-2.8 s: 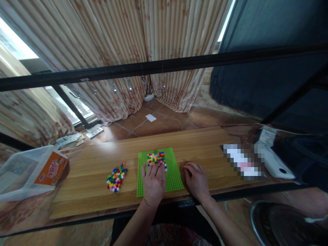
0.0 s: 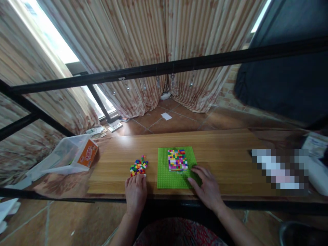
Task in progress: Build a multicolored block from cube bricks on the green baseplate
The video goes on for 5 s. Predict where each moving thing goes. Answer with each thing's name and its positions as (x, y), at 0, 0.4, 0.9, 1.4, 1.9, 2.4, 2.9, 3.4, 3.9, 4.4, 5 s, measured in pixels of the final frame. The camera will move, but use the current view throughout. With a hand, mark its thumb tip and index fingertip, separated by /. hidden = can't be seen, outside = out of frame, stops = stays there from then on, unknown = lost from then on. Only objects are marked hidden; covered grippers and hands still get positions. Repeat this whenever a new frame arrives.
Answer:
small purple cube brick: hidden hidden hidden (150, 175) (163, 170) (181, 159) (182, 159) (182, 160) (182, 160) hidden hidden
left hand: (144, 177)/(145, 180) (145, 178)/(146, 176) (144, 178)/(145, 175) (152, 176)/(150, 175) (164, 172)/(165, 171) (179, 163)/(181, 163) (181, 162)/(182, 164) (180, 164)/(183, 164) (181, 163)/(183, 162) (181, 164)/(184, 165) (180, 166)/(185, 165)

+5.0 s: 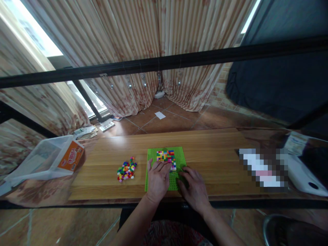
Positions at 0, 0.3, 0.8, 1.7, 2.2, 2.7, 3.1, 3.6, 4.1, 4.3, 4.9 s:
small white cube brick: hidden hidden hidden hidden hidden hidden (137, 174) (161, 168) hidden hidden hidden
left hand: (168, 169)/(174, 167) (167, 168)/(171, 166) (168, 172)/(173, 164) (171, 173)/(173, 163) (137, 180)/(139, 175) (133, 178)/(133, 176) (137, 176)/(138, 175) (160, 171)/(163, 169) (168, 166)/(169, 165) (168, 165)/(169, 164) (168, 167)/(170, 168)

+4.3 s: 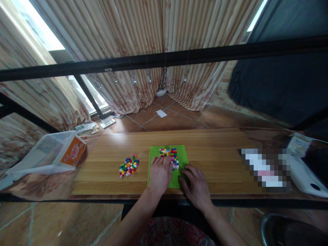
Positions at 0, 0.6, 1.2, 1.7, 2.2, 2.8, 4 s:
left hand: (170, 163)/(172, 162) (171, 164)/(172, 165) (171, 165)/(174, 165) (171, 166)/(174, 163) (171, 166)/(174, 165) (168, 166)/(172, 164) (121, 181)/(120, 180)

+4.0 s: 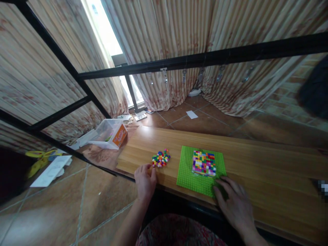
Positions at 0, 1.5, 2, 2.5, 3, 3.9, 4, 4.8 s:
left hand: (154, 168)/(153, 167) (202, 167)/(204, 169) (206, 167)/(207, 168) (204, 170)/(210, 167) (205, 171)/(210, 168) (168, 156)/(170, 153) (164, 151)/(167, 150) (168, 147)/(170, 150)

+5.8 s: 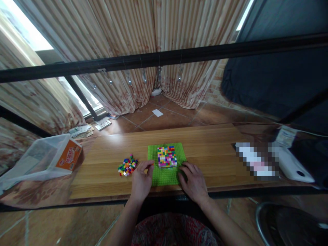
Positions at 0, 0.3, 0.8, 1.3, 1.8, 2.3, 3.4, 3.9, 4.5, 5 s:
small red cube brick: (153, 163) (156, 164) (162, 163) (165, 158) (166, 159) hidden hidden hidden hidden hidden
left hand: (152, 165)/(155, 164) (155, 166)/(157, 166) (161, 165)/(164, 163) (165, 161)/(167, 158) (165, 161)/(167, 156) (165, 162)/(167, 158) (166, 165)/(169, 162) (143, 178)/(146, 173) (119, 179)/(122, 174) (118, 177)/(120, 176)

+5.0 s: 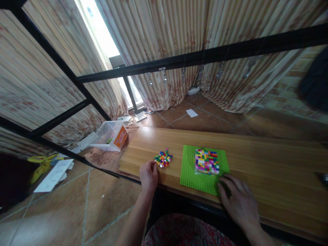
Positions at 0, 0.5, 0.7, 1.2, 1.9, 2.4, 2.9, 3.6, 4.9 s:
small red cube brick: (156, 164) (190, 166) (203, 165) (205, 164) hidden hidden hidden hidden hidden
small white cube brick: hidden hidden hidden hidden hidden hidden hidden (161, 166) (205, 197)
left hand: (155, 165)/(156, 164) (187, 167)/(191, 166) (201, 165)/(205, 166) (205, 163)/(208, 166) (202, 166)/(207, 166) (202, 167)/(206, 167) (196, 169)/(202, 165) (160, 168)/(159, 164) (205, 200)/(201, 195)
right hand: (220, 186)/(220, 180) (219, 185)/(219, 179) (220, 184)/(218, 179) (220, 184)/(219, 178) (220, 184)/(219, 178) (220, 184)/(219, 178) (220, 184)/(219, 179) (220, 186)/(219, 180) (206, 199)/(204, 197)

